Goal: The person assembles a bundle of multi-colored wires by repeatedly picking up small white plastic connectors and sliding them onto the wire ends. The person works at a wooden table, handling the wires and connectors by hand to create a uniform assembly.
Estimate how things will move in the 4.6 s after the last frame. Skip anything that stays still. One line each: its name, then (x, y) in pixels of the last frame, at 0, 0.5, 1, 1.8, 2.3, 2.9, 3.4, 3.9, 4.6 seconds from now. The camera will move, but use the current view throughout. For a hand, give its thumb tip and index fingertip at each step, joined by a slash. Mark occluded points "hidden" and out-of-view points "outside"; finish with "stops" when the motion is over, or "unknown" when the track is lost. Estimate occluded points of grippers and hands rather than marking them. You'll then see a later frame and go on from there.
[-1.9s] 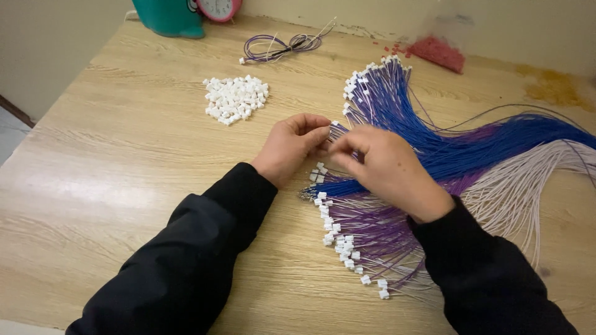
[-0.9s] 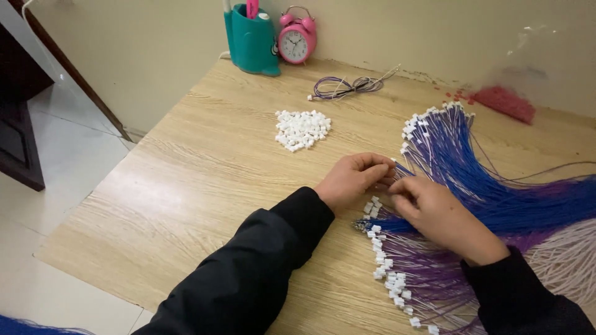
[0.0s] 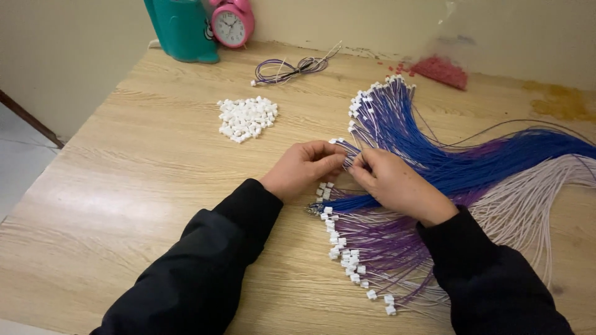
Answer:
white connector with purple and white wires: (343, 160) (340, 155) (341, 155) (342, 153) (343, 153) (342, 154) (343, 155) (344, 154) (332, 166)
single blue wire: hidden (350, 154) (350, 155) (349, 155) (350, 155) (349, 155) (348, 156) (349, 155) (348, 174)
left hand: (345, 160)/(347, 154) (339, 156)/(344, 149) (337, 154)/(343, 150) (338, 153)/(343, 150) (339, 153)/(343, 149) (339, 153)/(344, 149) (342, 156)/(346, 152) (341, 152)/(345, 150) (339, 147)/(343, 151)
right hand: (352, 172)/(359, 177) (353, 154)/(352, 159) (353, 161)/(352, 161) (355, 160)/(353, 164) (352, 163)/(354, 161) (349, 160)/(353, 159) (348, 160)/(353, 160) (353, 159)/(353, 157) (351, 176)/(355, 176)

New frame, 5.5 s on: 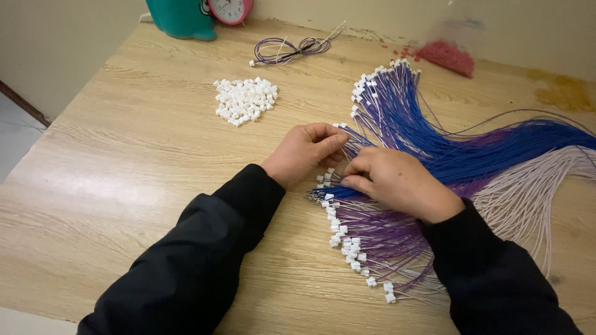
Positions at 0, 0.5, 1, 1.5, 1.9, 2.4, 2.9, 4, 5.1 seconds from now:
white connector with purple and white wires: hidden (342, 145) (341, 141) (342, 142) (341, 141) (344, 143) (345, 144) (330, 172) hidden
single blue wire: hidden (343, 173) (350, 141) (353, 143) (352, 143) (351, 144) (349, 145) hidden hidden
right hand: (344, 182)/(349, 181) (341, 177)/(347, 176) (355, 149)/(354, 147) (355, 147)/(359, 147) (355, 147)/(359, 146) (352, 149)/(356, 148) (351, 147)/(354, 146) (344, 179)/(347, 182) (361, 184)/(355, 162)

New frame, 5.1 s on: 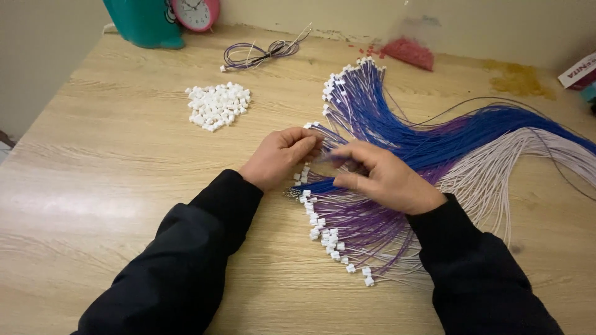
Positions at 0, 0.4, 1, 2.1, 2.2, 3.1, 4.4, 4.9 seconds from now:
bundle of blue wires: (324, 186) (326, 181) (334, 160) (333, 169) (337, 163) (334, 178) (334, 182) (394, 148)
left hand: (313, 140)/(322, 138) (314, 143)/(322, 138) (305, 121)/(322, 133) (305, 123)/(321, 135) (306, 125)/(320, 136) (312, 135)/(321, 139) (311, 139)/(320, 138) (314, 141)/(321, 144)
right hand: (335, 180)/(328, 160) (337, 189)/(338, 181) (336, 167)/(332, 163) (333, 183)/(331, 173) (333, 176)/(332, 166) (331, 189)/(332, 184) (339, 190)/(331, 184) (380, 164)/(383, 173)

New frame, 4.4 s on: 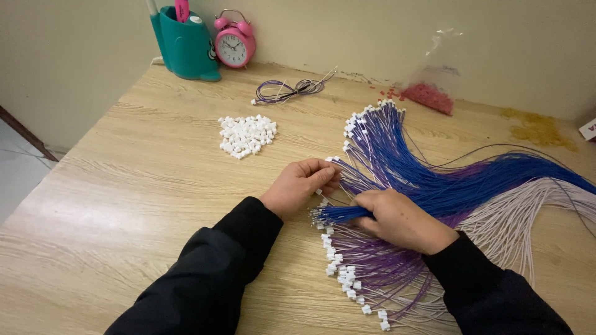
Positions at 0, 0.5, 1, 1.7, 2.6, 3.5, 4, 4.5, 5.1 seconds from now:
bundle of blue wires: (352, 213) (413, 185) (378, 268) (369, 282) stops
left hand: (333, 170)/(341, 170) (336, 173)/(342, 176) (335, 177)/(342, 173) (333, 189)/(338, 186) (334, 184)/(337, 178) (339, 181)/(342, 180) (331, 176)/(341, 172) stops
right hand: (356, 222)/(349, 215) (398, 200)/(401, 209) (393, 269)/(379, 265) (378, 277)/(377, 275) (356, 185)/(354, 187) (357, 186)/(352, 189) (355, 184)/(353, 186) stops

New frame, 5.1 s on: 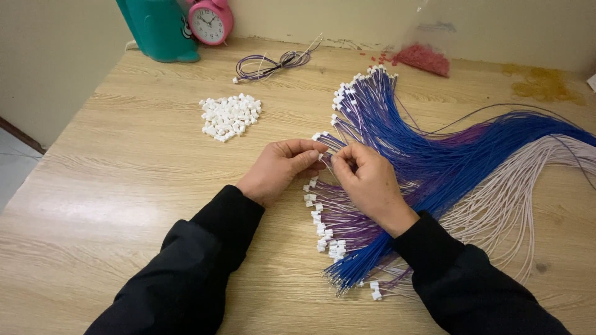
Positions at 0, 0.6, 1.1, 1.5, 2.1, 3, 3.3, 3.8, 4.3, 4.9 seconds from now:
left hand: (317, 154)/(324, 148) (322, 156)/(327, 148) (323, 149)/(318, 145) (318, 150)/(324, 149) (329, 164)/(333, 159) (320, 160)/(328, 157) (320, 161)/(328, 159) (320, 161)/(328, 153) (319, 160)/(326, 150) (319, 158)/(323, 155)
right hand: (334, 159)/(336, 164) (333, 160)/(331, 161) (336, 187)/(331, 181) (336, 192)/(345, 192) (340, 180)/(349, 181) (368, 268)/(363, 254) (360, 264)/(367, 258) (348, 165)/(347, 163) (338, 161)/(336, 162) (338, 170)/(339, 171)

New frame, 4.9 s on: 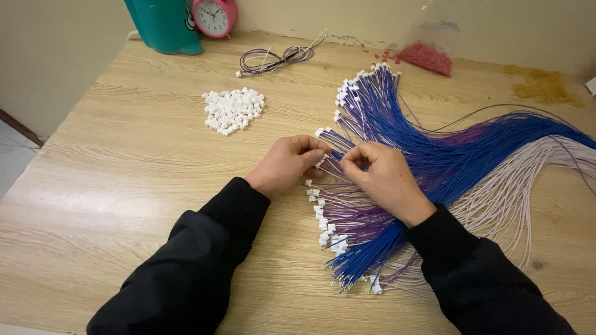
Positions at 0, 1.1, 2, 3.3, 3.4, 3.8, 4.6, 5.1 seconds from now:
right hand: (343, 164)/(344, 165) (336, 163)/(339, 168) (358, 166)/(362, 160) (345, 238)/(349, 235) (346, 237)/(352, 235) (354, 165)/(347, 159) (347, 160)/(345, 160) (343, 166)/(345, 167)

